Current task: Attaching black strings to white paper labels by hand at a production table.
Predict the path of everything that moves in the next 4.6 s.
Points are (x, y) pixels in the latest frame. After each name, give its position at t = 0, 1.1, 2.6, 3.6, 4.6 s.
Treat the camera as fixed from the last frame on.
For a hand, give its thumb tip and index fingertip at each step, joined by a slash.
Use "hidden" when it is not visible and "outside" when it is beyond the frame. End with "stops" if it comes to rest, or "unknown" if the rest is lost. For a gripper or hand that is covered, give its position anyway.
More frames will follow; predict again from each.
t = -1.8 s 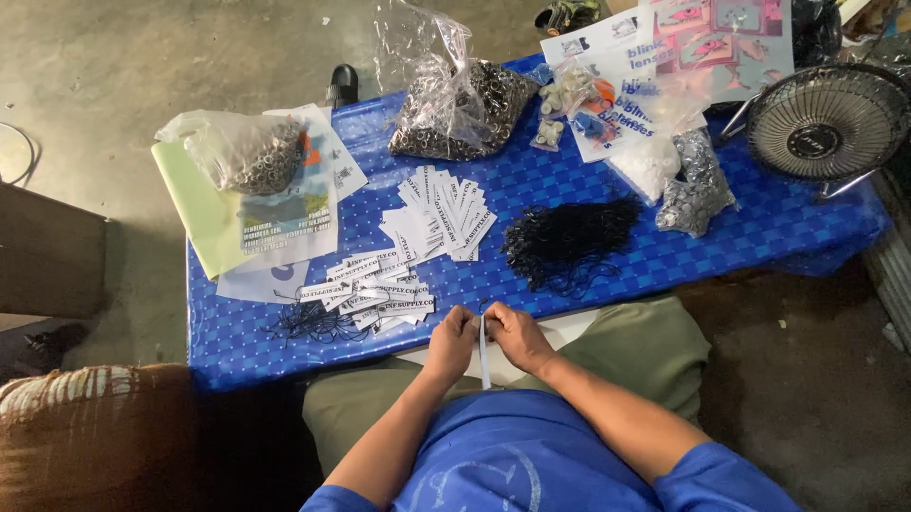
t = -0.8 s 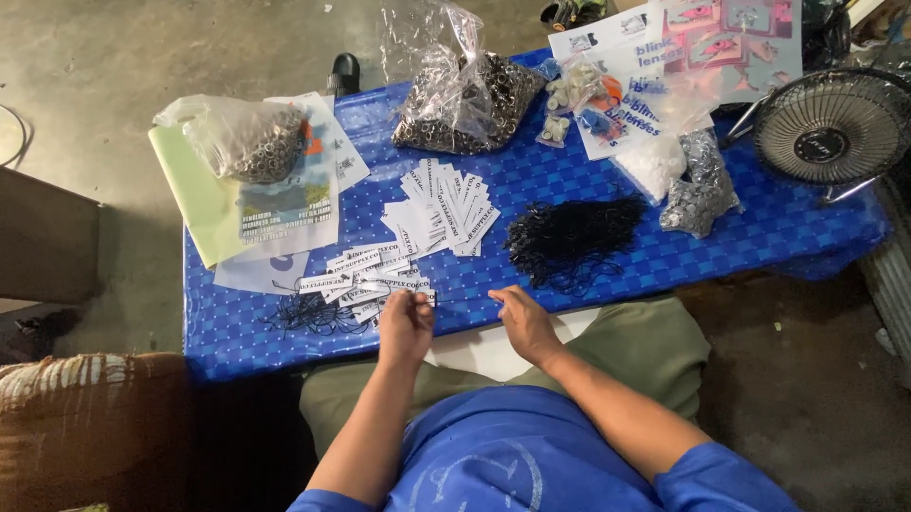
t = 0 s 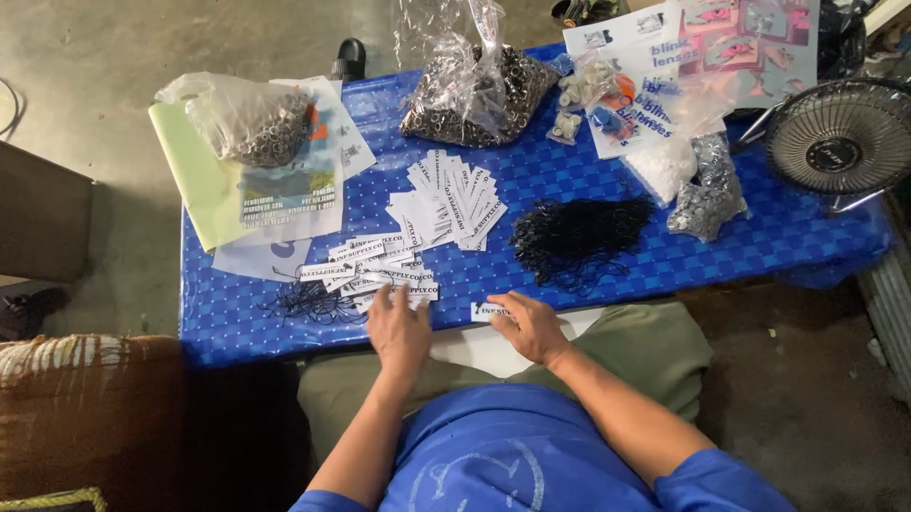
white printed paper label: (492, 311) (378, 267) (355, 245) stops
thin black string: (450, 307) (323, 293) (305, 268) stops
thin black string: hidden hidden (544, 278) (543, 283) (518, 295)
left hand: (423, 304)/(407, 284) (358, 286)/(361, 291) (485, 322)/(495, 305) (486, 325)/(494, 311) (491, 320)/(491, 294)
right hand: (491, 316)/(486, 302) (513, 299)/(509, 296) (555, 288)/(547, 282) (546, 295)/(545, 291) (531, 297)/(526, 282)

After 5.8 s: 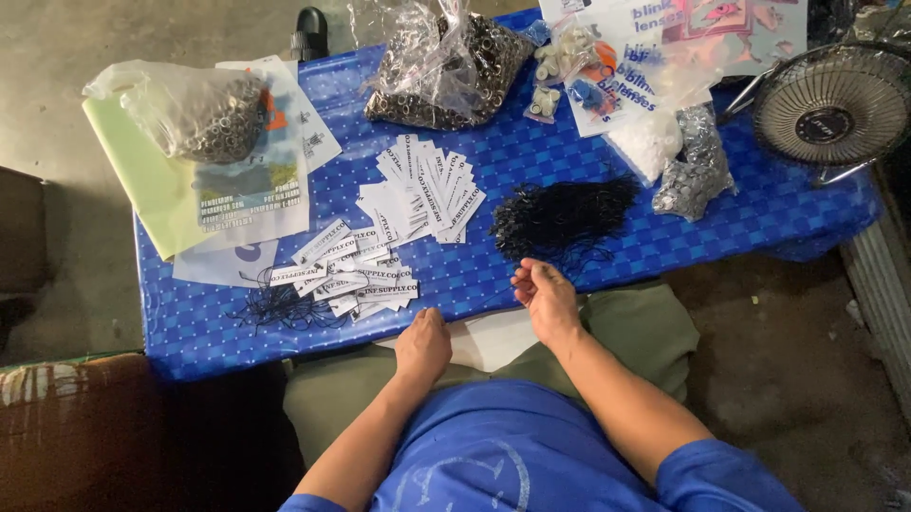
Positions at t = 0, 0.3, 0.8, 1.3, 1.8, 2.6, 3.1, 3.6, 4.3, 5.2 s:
white printed paper label: hidden hidden hidden (439, 210) (438, 228) (469, 339) (450, 341) (466, 322) (460, 342) (482, 342)
thin black string: (481, 289) (487, 288) (479, 282) (475, 285) (470, 290) (462, 307) (468, 307) (474, 311) (464, 315) (444, 307)
left hand: (442, 331)/(436, 333) (445, 331)/(439, 333) (444, 267)/(435, 265) (453, 223)/(431, 231) (431, 252)/(426, 249) (465, 311)/(458, 309) (460, 302)/(468, 302) (470, 321)/(475, 310) (459, 316)/(459, 319) (399, 289)/(400, 301)
right hand: (537, 266)/(525, 263) (540, 264)/(534, 256) (496, 280)/(493, 284) (480, 292)/(483, 293) (478, 295)/(480, 294) (470, 318)/(468, 326) (476, 312)/(477, 316) (479, 314)/(481, 323) (470, 319)/(476, 327) (478, 324)/(463, 304)

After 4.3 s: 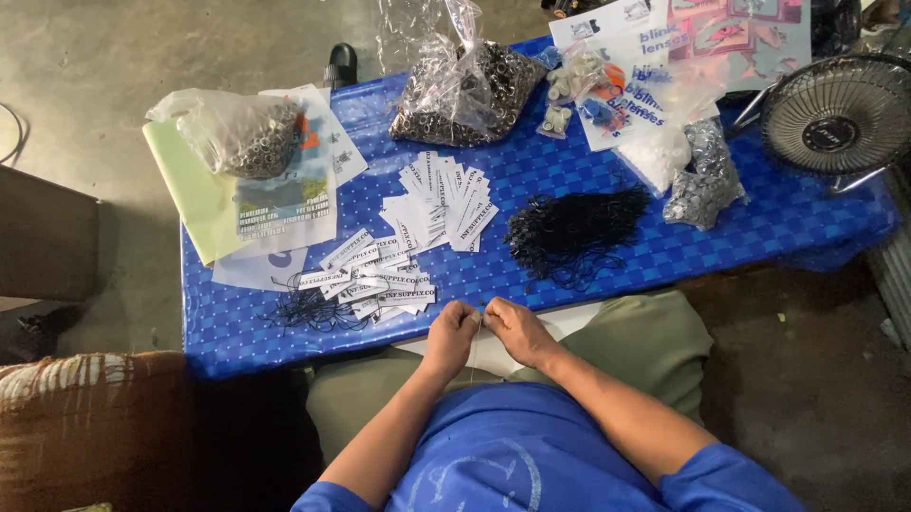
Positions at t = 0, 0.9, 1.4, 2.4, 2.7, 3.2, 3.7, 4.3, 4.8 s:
white printed paper label: (475, 341) (497, 341) (505, 333) (483, 298) (502, 296) (499, 291) (477, 291) (374, 254) (374, 254)
thin black string: (480, 314) (460, 305) (481, 308) (460, 330) (462, 319) (452, 315) (428, 311) (315, 283) (315, 283)
left hand: (475, 316)/(475, 320) (419, 287)/(419, 298) (471, 320)/(465, 312) (467, 310)/(469, 331) (469, 315)/(464, 331) (433, 293)/(418, 275) (448, 301)/(450, 307) (341, 268)/(322, 241) (486, 312)/(487, 299)
right hand: (485, 318)/(491, 326) (493, 323)/(479, 304) (508, 302)/(504, 299) (486, 308)/(491, 293) (521, 286)/(521, 274) (518, 282)/(520, 271) (508, 284)/(511, 279) (549, 265)/(548, 258) (528, 295)/(525, 288)

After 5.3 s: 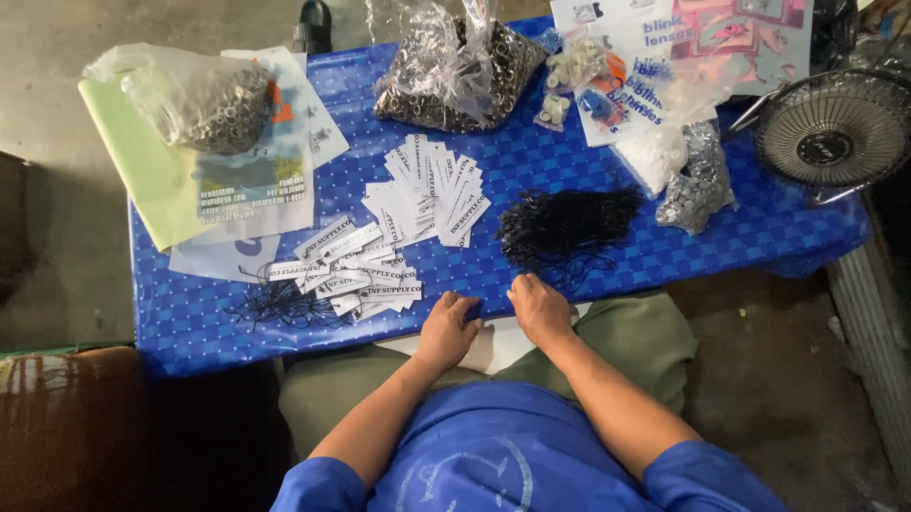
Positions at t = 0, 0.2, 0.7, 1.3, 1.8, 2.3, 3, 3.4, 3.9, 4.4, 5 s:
white printed paper label: hidden hidden hidden hidden hidden hidden hidden hidden (445, 205) (438, 209) (465, 295)
thin black string: (517, 279) (497, 298) (479, 306) (480, 308) (484, 301) (485, 287) (480, 276) (478, 280) (476, 283) (472, 286) (473, 294)
left hand: (477, 324)/(476, 302) (487, 315)/(485, 291) (474, 302)/(480, 294) (485, 327)/(475, 321) (473, 326)/(471, 316) (463, 325)/(467, 317) (449, 313)/(451, 316) (442, 273)/(446, 261) (457, 237)/(440, 236) (433, 235)/(431, 242) (458, 305)/(455, 299)
right hand: (508, 294)/(521, 296) (503, 301)/(508, 303) (480, 332)/(482, 325) (487, 303)/(487, 300) (503, 285)/(499, 282) (512, 263)/(508, 262) (518, 252)/(514, 248) (494, 267)/(492, 280) (489, 273)/(489, 286) (486, 274)/(486, 287) (482, 289)/(485, 293)

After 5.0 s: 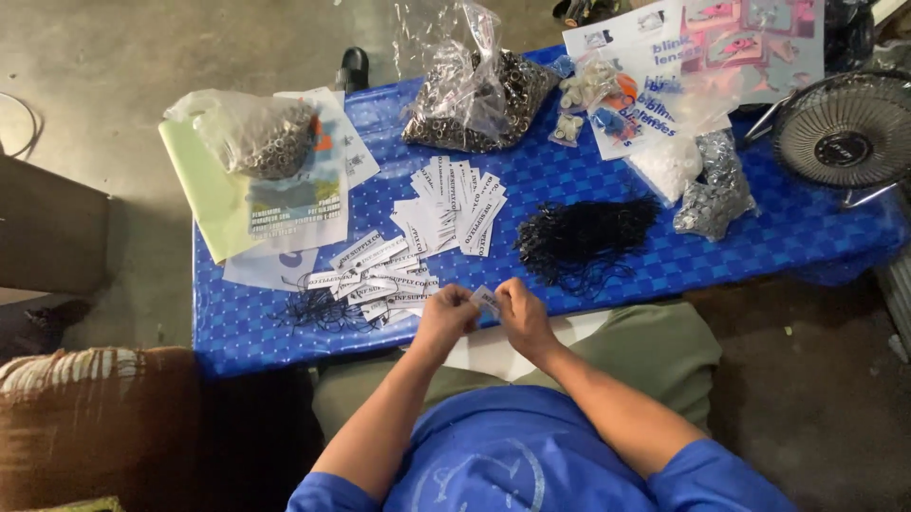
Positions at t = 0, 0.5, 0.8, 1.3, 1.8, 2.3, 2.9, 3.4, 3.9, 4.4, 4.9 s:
white printed paper label: (484, 299) (488, 311) (441, 283) (487, 332) (489, 335) (488, 339) (497, 335) (504, 335) (505, 333) (496, 319) (499, 319)
thin black string: (491, 297) (487, 299) (488, 302) (495, 296) (493, 299) (487, 302) (487, 302) (479, 304) (469, 304) (453, 302) (471, 314)
left hand: (477, 308)/(475, 303) (488, 315)/(483, 299) (445, 281)/(441, 273) (492, 308)/(493, 299) (490, 310)/(493, 305) (483, 312)/(487, 308) (481, 314)/(483, 310) (478, 312)/(472, 313) (438, 295)/(447, 297) (416, 291)/(420, 293) (467, 318)/(468, 317)
right hand: (500, 292)/(502, 297) (494, 302)/(493, 312) (495, 301)/(495, 306) (498, 296)/(504, 300) (497, 301)/(501, 304) (492, 305)/(493, 307) (486, 308)/(484, 309) (496, 296)/(480, 312) (491, 314)/(483, 307) (488, 327)/(483, 308) (496, 331)/(488, 308)

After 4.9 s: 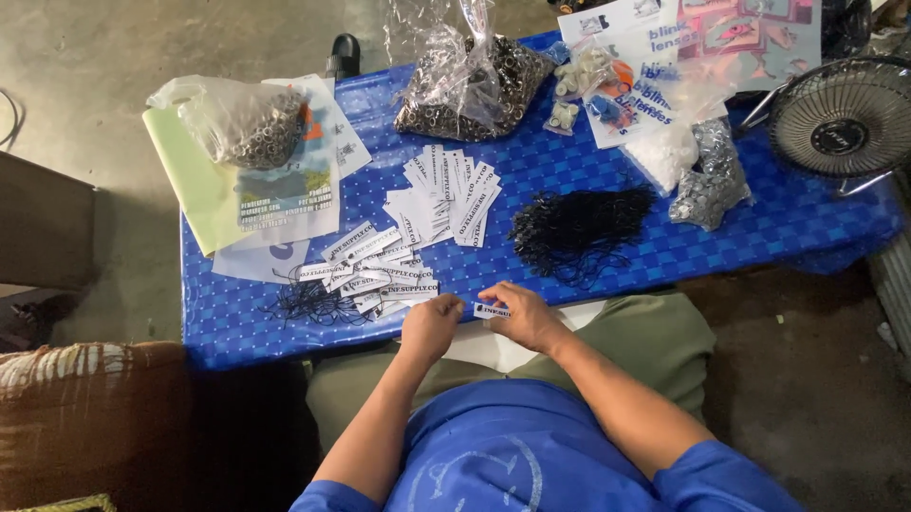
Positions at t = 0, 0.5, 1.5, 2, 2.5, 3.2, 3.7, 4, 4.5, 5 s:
white printed paper label: (494, 310) (490, 307) (359, 260) stops
thin black string: (465, 306) (463, 310) (298, 295) (303, 291) (308, 286) hidden hidden hidden hidden hidden
thin black string: hidden hidden hidden hidden (540, 267) (531, 272) (513, 280) (511, 287) (500, 300) (485, 297)
left hand: (461, 309)/(462, 308) (469, 312)/(475, 314) (335, 266)/(327, 270) (351, 259)/(316, 234) (490, 315)/(492, 299) (493, 303)/(489, 286) (503, 287)/(493, 286) (514, 297)/(503, 300) (480, 327)/(471, 325) (449, 340)/(443, 340)
right hand: (491, 322)/(482, 299) (492, 318)/(477, 297) (499, 299)/(490, 281) (499, 296)/(491, 283) (541, 280)/(540, 268) (542, 278)/(539, 267) (525, 286)/(523, 281) (523, 283)/(512, 284) (542, 276)/(537, 278) (543, 272)/(536, 271)

